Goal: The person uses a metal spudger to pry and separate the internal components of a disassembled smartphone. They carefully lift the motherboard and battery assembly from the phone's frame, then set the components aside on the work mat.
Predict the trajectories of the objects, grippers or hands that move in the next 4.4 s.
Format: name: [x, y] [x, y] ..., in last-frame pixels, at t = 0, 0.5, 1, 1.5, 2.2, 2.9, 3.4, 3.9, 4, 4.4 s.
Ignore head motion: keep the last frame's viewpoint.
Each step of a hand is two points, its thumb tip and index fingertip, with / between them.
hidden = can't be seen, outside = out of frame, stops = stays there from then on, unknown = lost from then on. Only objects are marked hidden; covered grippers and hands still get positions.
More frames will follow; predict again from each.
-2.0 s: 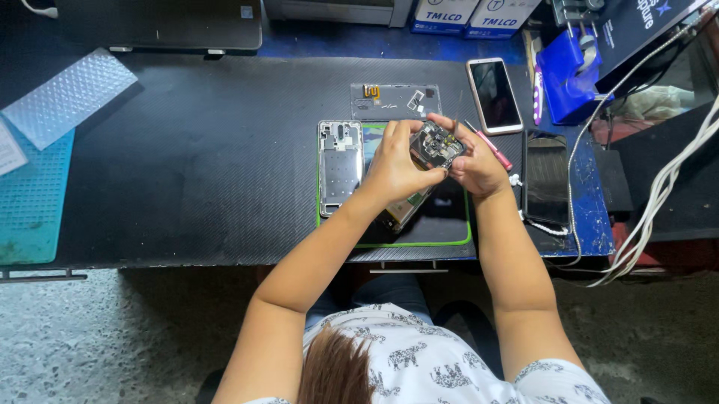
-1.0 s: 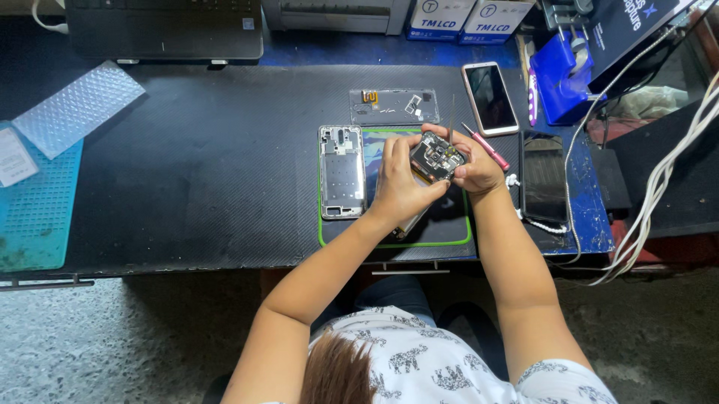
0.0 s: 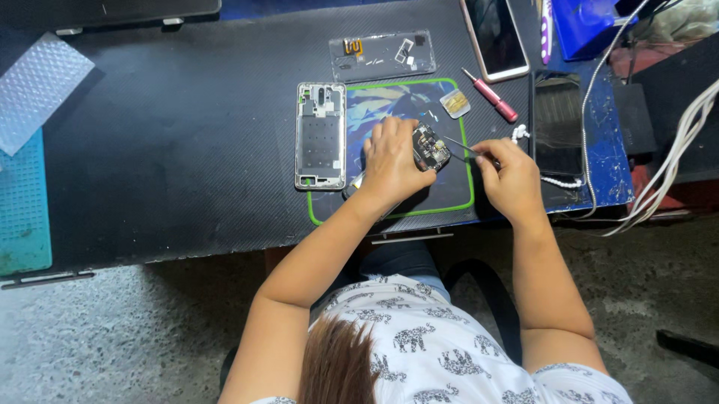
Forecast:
thin metal spudger: [469, 149] [463, 159] [464, 158] [463, 159] [459, 162] [447, 142] [445, 143] [464, 141] [465, 139] [463, 149]
right hand: [480, 157]/[477, 147] [472, 167]/[468, 154] [472, 165]/[466, 154] [471, 165]/[464, 154] [466, 168]/[461, 157] [438, 147]/[441, 138] [438, 150]/[439, 141] [472, 128]/[479, 117] [473, 137]/[477, 132] [470, 153]/[476, 149]

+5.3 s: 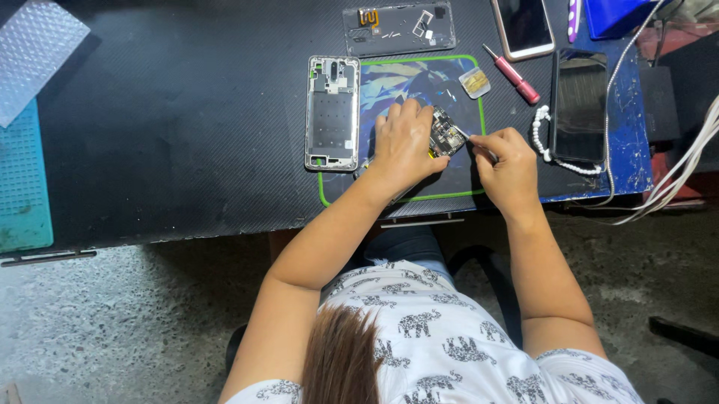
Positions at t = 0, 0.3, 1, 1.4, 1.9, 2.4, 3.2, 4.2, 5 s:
phone motherboard: [446, 134] [446, 133] [445, 134] [446, 134] [447, 134] [448, 133] [446, 137] [446, 134] [461, 142]
thin metal spudger: [472, 141] [471, 140] [471, 142] [471, 142] [471, 142] [471, 138] [466, 125] [465, 121] hidden
left hand: [443, 162]/[430, 111] [443, 161]/[430, 113] [444, 161]/[430, 116] [445, 160]/[431, 114] [446, 161]/[432, 113] [446, 162]/[434, 111] [446, 164]/[434, 117] [446, 161]/[434, 112] [467, 180]/[455, 113]
right hand: [477, 148]/[472, 137] [477, 147]/[473, 136] [476, 149]/[473, 136] [474, 147]/[471, 136] [476, 146]/[472, 137] [475, 144]/[472, 134] [459, 132]/[457, 118] [460, 120]/[461, 117] [481, 150]/[476, 131]

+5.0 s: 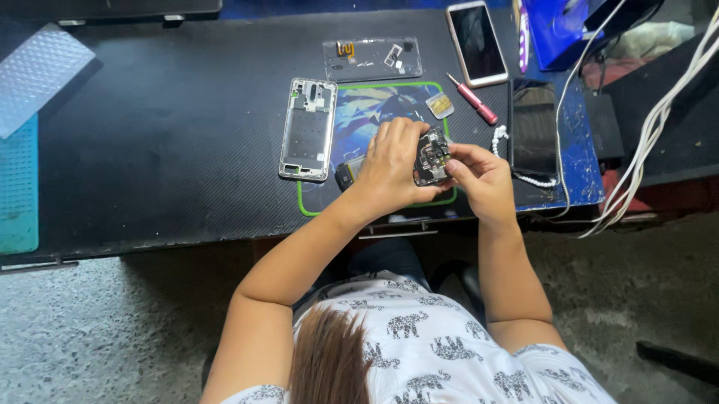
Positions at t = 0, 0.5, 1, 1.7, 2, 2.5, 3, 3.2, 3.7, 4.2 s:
phone motherboard: [433, 156] [416, 130] [406, 132] [405, 146] [404, 141] [399, 145] [394, 150] [395, 152] [394, 150] [398, 144]
left hand: [439, 187]/[425, 128] [431, 164]/[406, 103] [416, 171]/[399, 100] [401, 140]/[405, 126] [400, 142]/[397, 136] [398, 136]/[394, 132] [382, 137]/[387, 129] [386, 136]/[391, 127] [391, 126]/[394, 111] [395, 144]/[394, 126]
right hand: [451, 163]/[445, 148] [428, 164]/[422, 101] [413, 172]/[402, 90] [404, 170]/[398, 90] [398, 170]/[393, 90] [396, 173]/[389, 97] [391, 172]/[388, 95] [391, 172]/[388, 95] [391, 169]/[390, 89] [400, 169]/[390, 90]

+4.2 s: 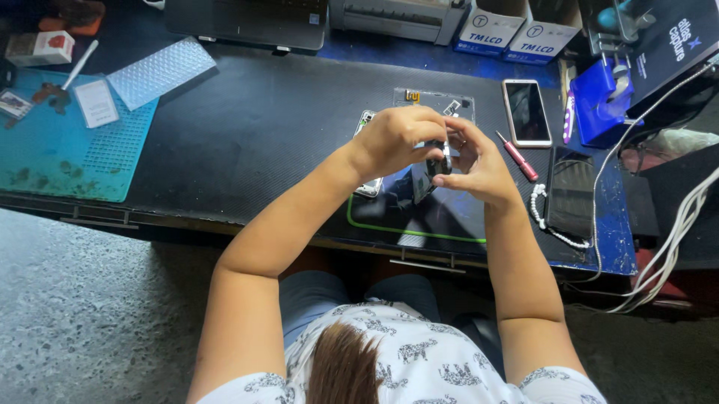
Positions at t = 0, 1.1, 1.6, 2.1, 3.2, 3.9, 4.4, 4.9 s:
opened phone body with battery: [427, 175] [429, 171] [428, 174] [428, 173] [448, 166] [429, 178] [441, 175] [450, 170]
phone motherboard: [439, 159] [440, 152] [442, 155] [441, 154] [455, 151] [448, 163] [455, 158] [461, 155]
left hand: [438, 157]/[440, 140] [438, 144]/[434, 141] [438, 147]/[440, 140] [440, 147]/[438, 141] [455, 141]/[451, 136] [452, 138]/[445, 139] [454, 138]/[449, 141] [458, 137]/[456, 140]
right hand: [436, 182]/[438, 121] [433, 183]/[438, 120] [436, 184]/[442, 121] [436, 183]/[442, 120] [448, 181]/[455, 119] [441, 183]/[450, 120] [447, 184]/[455, 122] [453, 183]/[462, 122]

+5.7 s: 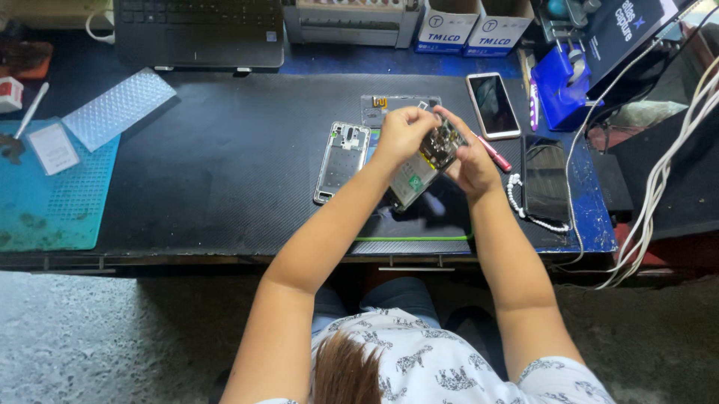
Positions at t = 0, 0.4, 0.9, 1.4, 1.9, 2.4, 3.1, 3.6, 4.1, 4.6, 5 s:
opened phone body with battery: [422, 171] [426, 166] [424, 169] [417, 175] [414, 171] [411, 166] [426, 140] [419, 149] [434, 160] [421, 166] [414, 171]
phone motherboard: [443, 143] [443, 130] [443, 138] [434, 151] [429, 153] [417, 147] [441, 112] [434, 120] [442, 154] [441, 167] [445, 170]
left hand: [439, 117]/[440, 121] [447, 158]/[429, 116] [438, 162]/[427, 123] [430, 173]/[421, 131] [432, 127]/[428, 132] [422, 131]/[427, 126] [418, 105]/[424, 102] [416, 117]/[410, 106] [426, 164]/[429, 146] [430, 184]/[430, 168] [432, 187]/[435, 174]
right hand: [461, 152]/[435, 111] [470, 134]/[437, 106] [454, 156]/[438, 111] [443, 184]/[436, 119] [431, 191]/[434, 117] [420, 187]/[430, 115] [464, 113]/[443, 91] [466, 112]/[444, 103] [445, 161]/[469, 143] [432, 186]/[452, 164] [447, 183]/[451, 172]

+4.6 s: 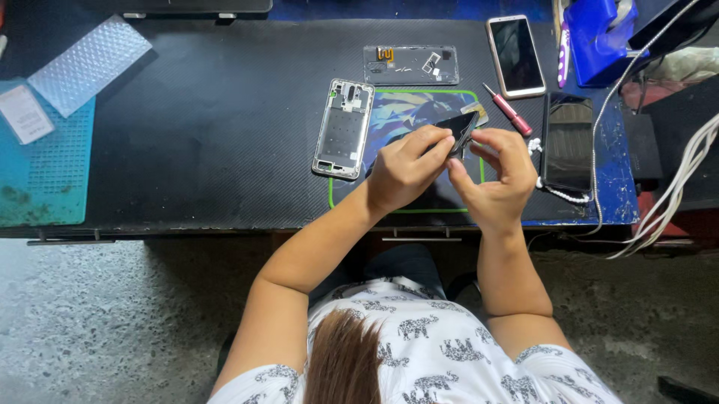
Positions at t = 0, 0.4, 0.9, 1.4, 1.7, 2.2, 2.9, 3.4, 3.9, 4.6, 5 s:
opened phone body with battery: [438, 135] [430, 141] [428, 141] [426, 138] [440, 126] [413, 118] [422, 122] [418, 132] [413, 133] [415, 140] [419, 142]
phone motherboard: [463, 136] [468, 140] [467, 139] [464, 137] [462, 126] [452, 114] [444, 112] [425, 138] [422, 142] [426, 160] [431, 162]
left hand: [448, 156]/[450, 139] [450, 160]/[455, 145] [452, 163]/[455, 147] [448, 160]/[451, 146] [448, 148]/[447, 132] [424, 113]/[419, 99] [398, 95]/[393, 95] [389, 106]/[389, 93] [387, 101]/[386, 102] [390, 96]/[384, 100] [393, 100]/[394, 106]
right hand: [451, 159]/[476, 133] [469, 155]/[474, 144] [471, 155]/[474, 147] [469, 149]/[473, 141] [466, 139]/[471, 129] [464, 116]/[467, 109] [455, 118]/[459, 113] [426, 152]/[424, 147] [406, 169]/[407, 155] [424, 190]/[430, 139] [427, 188]/[435, 142]

